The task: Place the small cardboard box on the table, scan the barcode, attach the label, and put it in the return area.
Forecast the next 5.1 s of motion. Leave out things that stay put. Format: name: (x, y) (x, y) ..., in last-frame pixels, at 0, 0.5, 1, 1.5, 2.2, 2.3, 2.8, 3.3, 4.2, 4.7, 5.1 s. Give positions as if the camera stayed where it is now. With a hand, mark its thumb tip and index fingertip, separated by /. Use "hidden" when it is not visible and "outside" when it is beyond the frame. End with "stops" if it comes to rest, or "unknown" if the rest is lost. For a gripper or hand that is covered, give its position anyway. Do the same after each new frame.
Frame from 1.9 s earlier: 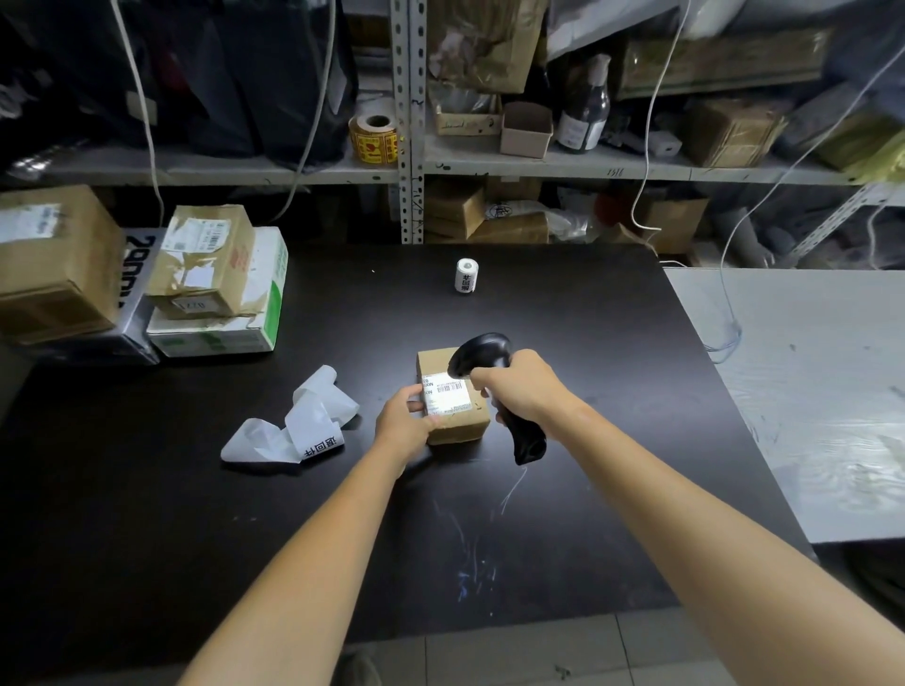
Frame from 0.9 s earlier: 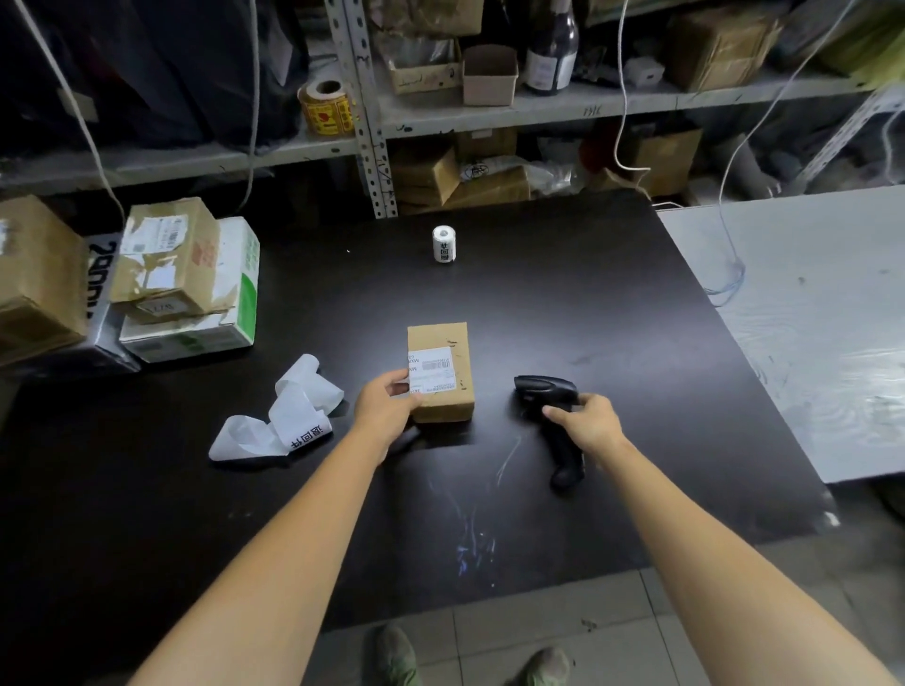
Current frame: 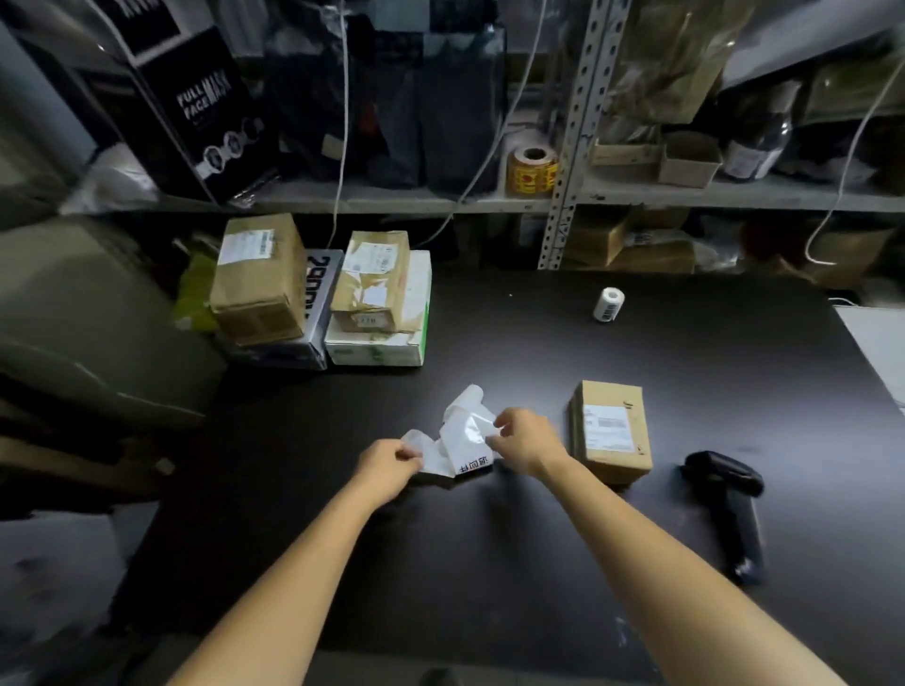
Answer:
small brown cardboard box: (611, 430) (611, 430) (611, 430) (611, 430) (611, 430) (611, 430) (611, 430) (611, 430) (611, 413) stops
white label backing strip: (458, 437) (449, 425) (466, 432) (464, 438) (458, 440) (458, 439) (461, 428) (496, 425) stops
white return sticker: (472, 460) (460, 437) (478, 415) (473, 425) (467, 436) (466, 437) (548, 397) (634, 401) (627, 428) stops
left hand: (421, 463)/(422, 459) (439, 456)/(438, 435) (460, 439)/(456, 427) (465, 427)/(462, 424) (458, 432)/(458, 425) (455, 435)/(456, 427) (437, 439)/(433, 426) (539, 419)/(537, 405) (591, 433)/(579, 408) (589, 431)/(578, 405) (590, 436)/(582, 401)
right hand: (489, 438)/(494, 427) (479, 443)/(482, 441) (497, 412)/(500, 411) (472, 419)/(470, 417) (473, 417)/(466, 423) (471, 416)/(466, 421) (557, 377)/(547, 385) (635, 372)/(651, 393) (641, 431)/(652, 433) (630, 430)/(658, 431) (649, 422)/(647, 413)

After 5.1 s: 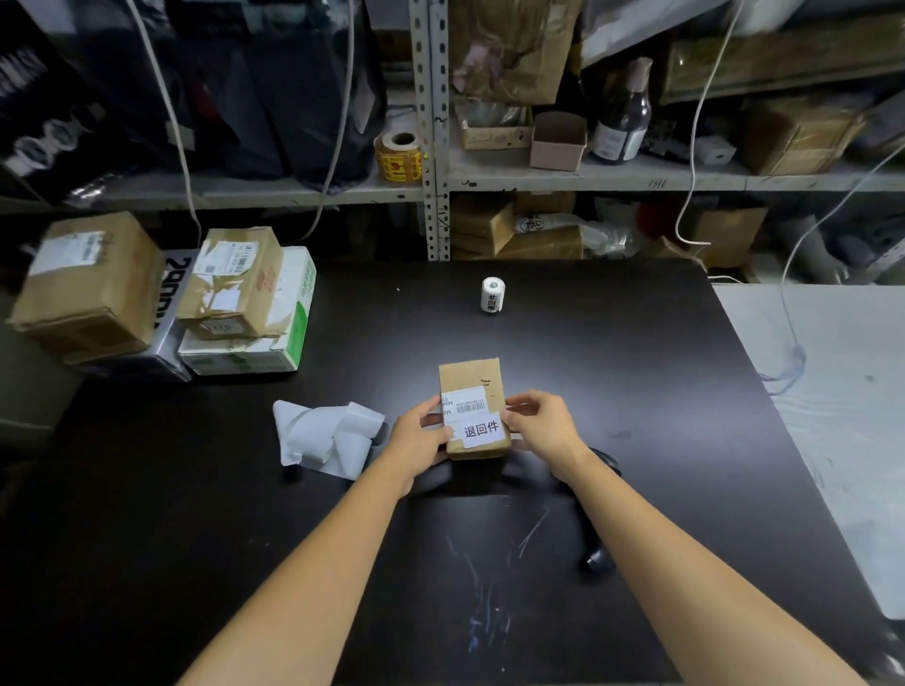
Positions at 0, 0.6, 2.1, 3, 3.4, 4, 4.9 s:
small brown cardboard box: (474, 407) (73, 603) outside outside outside hidden hidden
white return sticker: (482, 429) (117, 619) outside outside outside hidden hidden
left hand: (448, 435)/(445, 398) (72, 654)/(4, 604) outside outside outside unknown
right hand: (507, 416)/(505, 407) (139, 564)/(137, 520) outside outside outside unknown

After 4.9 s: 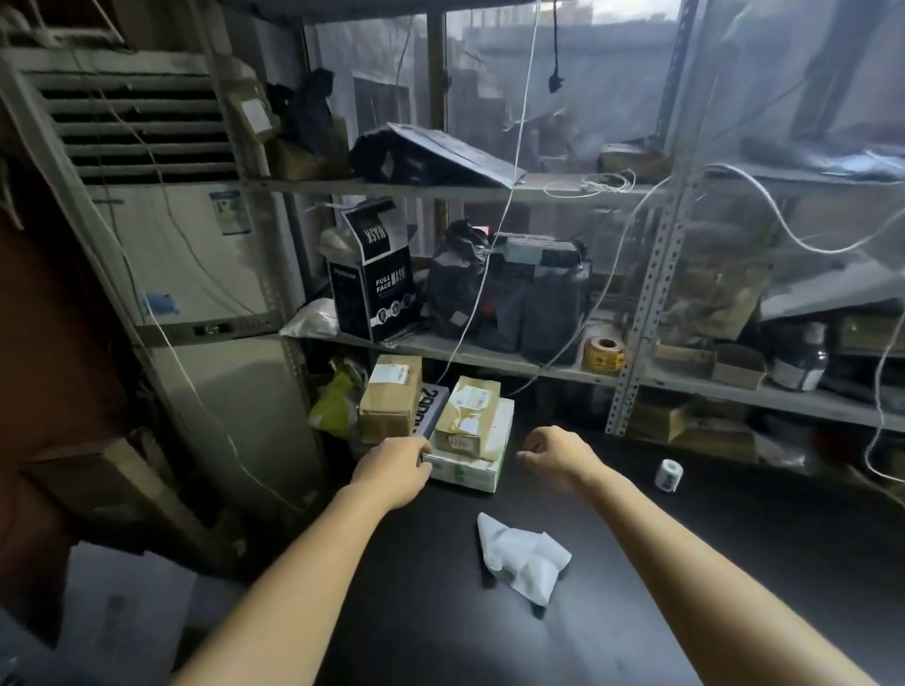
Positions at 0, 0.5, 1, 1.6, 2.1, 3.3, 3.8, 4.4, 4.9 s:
black barcode scanner: hidden hidden hidden outside outside outside (780, 622) (742, 590) (748, 582)
taped cardboard box with torn labels: (468, 414) (469, 414) (476, 414) (578, 462) (640, 597) (647, 624) stops
left hand: (429, 458)/(433, 446) (443, 417)/(440, 407) (452, 425)/(446, 409) (561, 485)/(551, 459) (640, 635)/(621, 595) (633, 651)/(619, 609) (631, 661)/(618, 613) (628, 657)/(619, 613) (627, 654)/(619, 610)
right hand: (516, 454)/(526, 459) (485, 413)/(495, 412) (486, 410)/(493, 407) (602, 463)/(608, 449) (682, 608)/(680, 583) outside (777, 655)/(777, 631) (762, 619)/(750, 602) (773, 605)/(759, 591)

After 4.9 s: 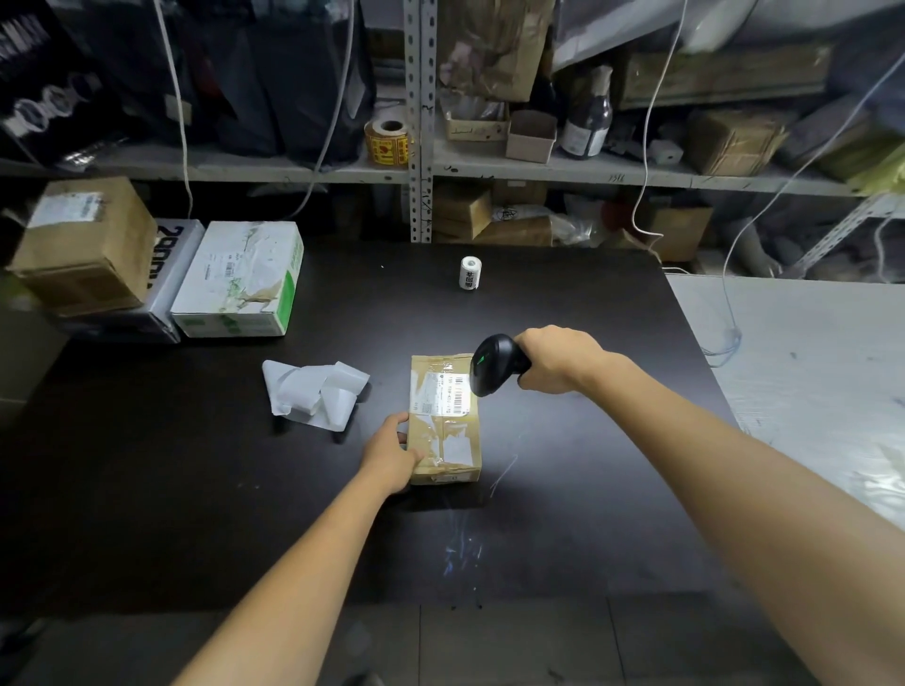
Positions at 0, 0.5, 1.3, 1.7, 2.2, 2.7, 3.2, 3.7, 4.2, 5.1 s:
black barcode scanner: (505, 362) (523, 358) (565, 446) (565, 435) stops
white label backing strip: (314, 393) (314, 393) (314, 393) (314, 393) (320, 387) (315, 382) (314, 375) (321, 364) (305, 359) (302, 367)
left hand: (416, 452)/(411, 416) (418, 451)/(412, 415) (417, 445)/(413, 419) (349, 428)/(348, 411) (329, 379)/(329, 366) (328, 357)/(320, 356) (274, 374)/(283, 350) (255, 378)/(261, 364) (263, 354)/(251, 347) (264, 354)/(266, 346)
right hand: (530, 375)/(522, 364) (526, 382)/(534, 360) (561, 436)/(577, 440) (486, 368)/(488, 362) (361, 363)/(371, 368) (352, 370)/(352, 361) (348, 344)/(350, 340) (378, 331)/(381, 328) (313, 329)/(336, 321) (265, 341)/(265, 339)

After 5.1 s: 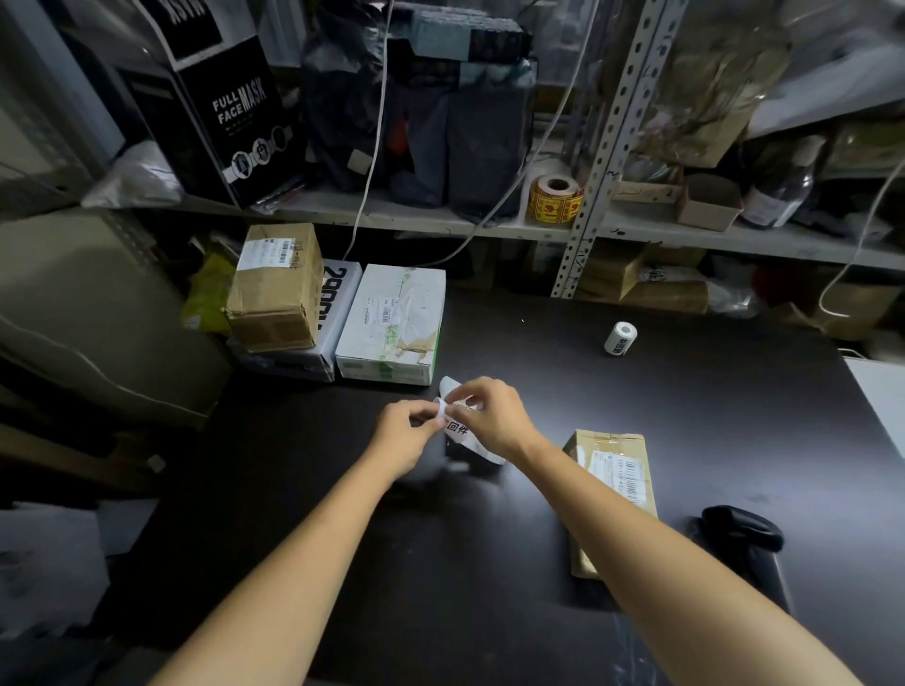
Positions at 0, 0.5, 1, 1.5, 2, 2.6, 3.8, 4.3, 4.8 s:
white return sticker: (455, 423) (451, 435) (444, 446) (464, 413) (546, 400) (648, 487) (640, 513) stops
left hand: (442, 419)/(440, 410) (435, 433)/(438, 426) (436, 440)/(434, 437) (415, 450)/(417, 445) (439, 430)/(421, 404) (589, 526)/(578, 491) (590, 514)/(579, 477) stops
right hand: (447, 407)/(445, 404) (439, 420)/(439, 422) (448, 428)/(445, 436) (481, 397)/(476, 405) (563, 395)/(556, 399) (662, 491)/(666, 462) (642, 516)/(651, 520) (643, 520)/(655, 521) (640, 512)/(655, 514)

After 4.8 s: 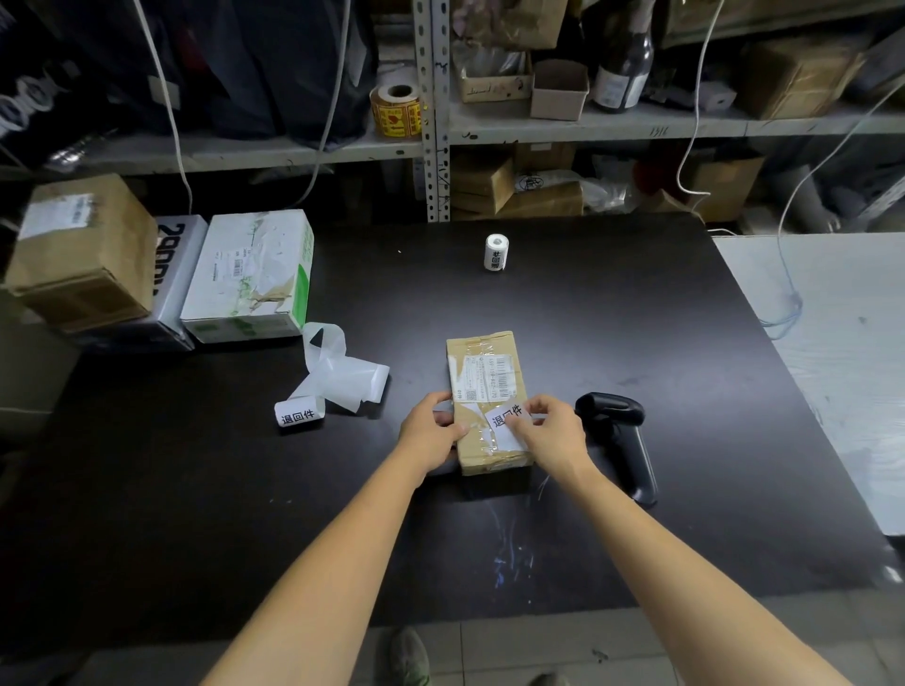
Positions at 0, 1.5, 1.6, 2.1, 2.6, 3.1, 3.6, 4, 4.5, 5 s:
taped cardboard box with torn labels: (489, 402) hidden hidden hidden outside outside outside outside outside hidden
white return sticker: (505, 416) hidden hidden hidden outside outside outside outside outside hidden

